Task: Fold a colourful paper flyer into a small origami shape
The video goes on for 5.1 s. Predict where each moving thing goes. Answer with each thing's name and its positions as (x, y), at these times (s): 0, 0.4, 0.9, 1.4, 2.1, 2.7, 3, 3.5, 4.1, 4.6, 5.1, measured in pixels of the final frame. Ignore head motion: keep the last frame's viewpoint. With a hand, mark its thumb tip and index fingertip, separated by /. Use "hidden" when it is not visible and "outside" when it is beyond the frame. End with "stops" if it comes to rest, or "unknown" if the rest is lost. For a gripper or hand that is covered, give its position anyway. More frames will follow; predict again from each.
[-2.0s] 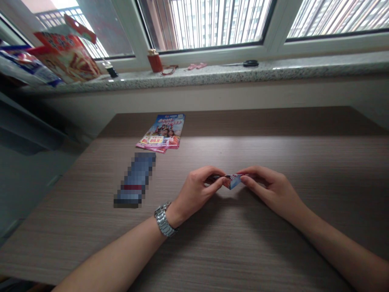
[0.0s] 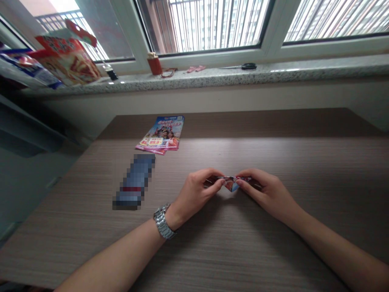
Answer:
left hand: (226, 183)/(227, 181) (223, 182)/(225, 179) (220, 181)/(222, 180) (226, 189)/(224, 184) (227, 192)/(228, 182) (226, 192)/(230, 178) (227, 192)/(231, 175) (228, 197)/(233, 180) (228, 194)/(234, 183) stops
right hand: (238, 183)/(235, 182) (236, 188)/(231, 177) (235, 188)/(227, 182) (236, 186)/(229, 178) (234, 187)/(234, 181) (238, 189)/(233, 178) (241, 190)/(233, 178) (240, 192)/(237, 185) stops

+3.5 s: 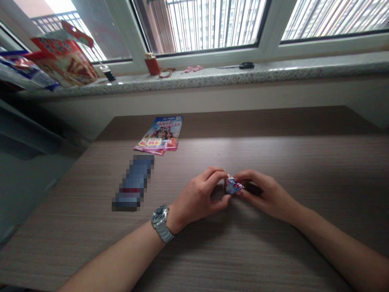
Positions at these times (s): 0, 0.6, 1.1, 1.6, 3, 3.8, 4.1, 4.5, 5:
left hand: (227, 197)/(232, 180) (227, 193)/(233, 183) (228, 194)/(227, 186) (228, 193)/(225, 187) (226, 182)/(224, 175) (227, 183)/(223, 177) (228, 183)/(224, 175) (226, 181)/(224, 181) (227, 182)/(225, 181)

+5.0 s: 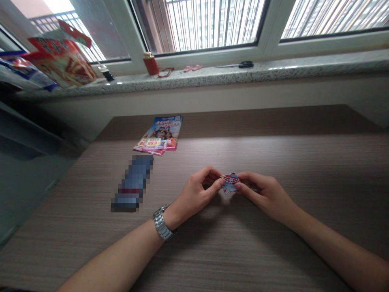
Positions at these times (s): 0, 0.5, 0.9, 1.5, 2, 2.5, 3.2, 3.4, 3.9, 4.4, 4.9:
folded colourful paper flyer: (230, 183) (230, 183) (231, 183) (232, 185) (231, 195) (229, 194) (231, 198) (230, 197) (230, 194) (230, 196) (228, 192)
left hand: (226, 182)/(224, 181) (227, 182)/(224, 184) (227, 182)/(225, 185) (227, 186)/(225, 190) (231, 191)/(230, 187) (227, 185)/(226, 186) (231, 191)/(229, 192) (230, 188)/(228, 190) (228, 187)/(227, 190) (230, 187)/(228, 190) (227, 186)/(228, 187)
right hand: (237, 187)/(231, 184) (236, 187)/(230, 184) (236, 186)/(231, 185) (237, 184)/(232, 187) (234, 192)/(232, 195) (234, 189)/(231, 194) (233, 193)/(233, 198) (234, 190)/(230, 193) stops

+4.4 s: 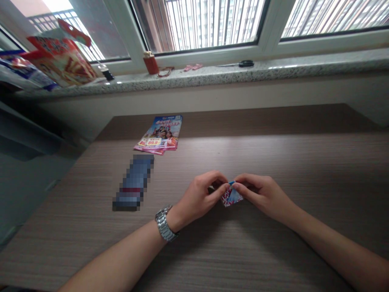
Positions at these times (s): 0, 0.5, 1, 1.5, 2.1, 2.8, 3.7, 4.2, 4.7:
folded colourful paper flyer: (231, 195) (229, 191) (227, 188) (228, 191) (227, 194) (228, 196) (227, 187) (229, 188) (227, 196)
left hand: (231, 186)/(229, 189) (228, 185)/(228, 186) (227, 182)/(227, 182) (229, 182)/(227, 184) (229, 185)/(228, 187) (230, 185)/(228, 189) (225, 180)/(223, 183) (228, 182)/(227, 183) (230, 187)/(229, 188)
right hand: (233, 187)/(232, 192) (232, 188)/(230, 193) (231, 188)/(229, 194) (231, 188)/(230, 195) (233, 190)/(233, 199) (234, 188)/(233, 198) (232, 191)/(231, 193) (233, 189)/(231, 193) (232, 195)/(232, 203)

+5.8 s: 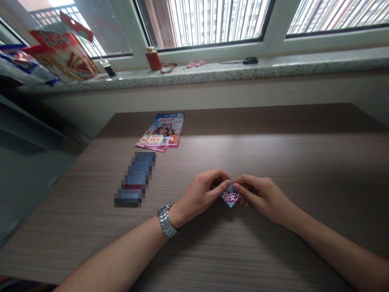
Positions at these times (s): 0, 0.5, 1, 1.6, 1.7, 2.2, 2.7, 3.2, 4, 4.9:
folded colourful paper flyer: (230, 195) (233, 187) (230, 185) (232, 184) (232, 182) (233, 176) stops
left hand: (233, 184)/(231, 187) (232, 182)/(230, 181) (230, 181)/(229, 181) (229, 184)/(229, 176) (227, 183)/(229, 174) (231, 197)/(240, 180) (229, 195)/(237, 178) (232, 200)/(239, 183) stops
right hand: (234, 188)/(234, 195) (237, 181)/(237, 187) (237, 182)/(234, 183) (238, 180)/(236, 179) (240, 177)/(238, 177) (241, 172)/(241, 174) (240, 178)/(230, 169) (240, 177)/(230, 169) (243, 173)/(231, 169) (243, 176)/(228, 169)

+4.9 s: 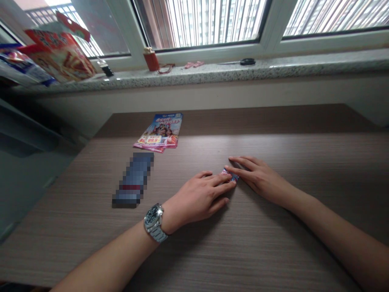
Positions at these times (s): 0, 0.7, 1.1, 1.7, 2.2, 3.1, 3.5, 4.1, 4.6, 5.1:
left hand: (229, 200)/(238, 184) (228, 200)/(238, 184) (227, 199)/(239, 184) (228, 195)/(237, 185) (223, 184)/(227, 169) (226, 182)/(227, 172) (225, 182)/(226, 174) (225, 179)/(226, 176) (226, 181)/(227, 180) (226, 182)/(228, 183)
right hand: (241, 176)/(226, 168) (241, 181)/(229, 169) (242, 177)/(229, 169) (237, 180)/(229, 167) (236, 179)/(229, 168) (234, 183)/(228, 168) (233, 184)/(230, 172) (238, 179)/(234, 176) (239, 180)/(234, 179) (237, 183)/(233, 184)

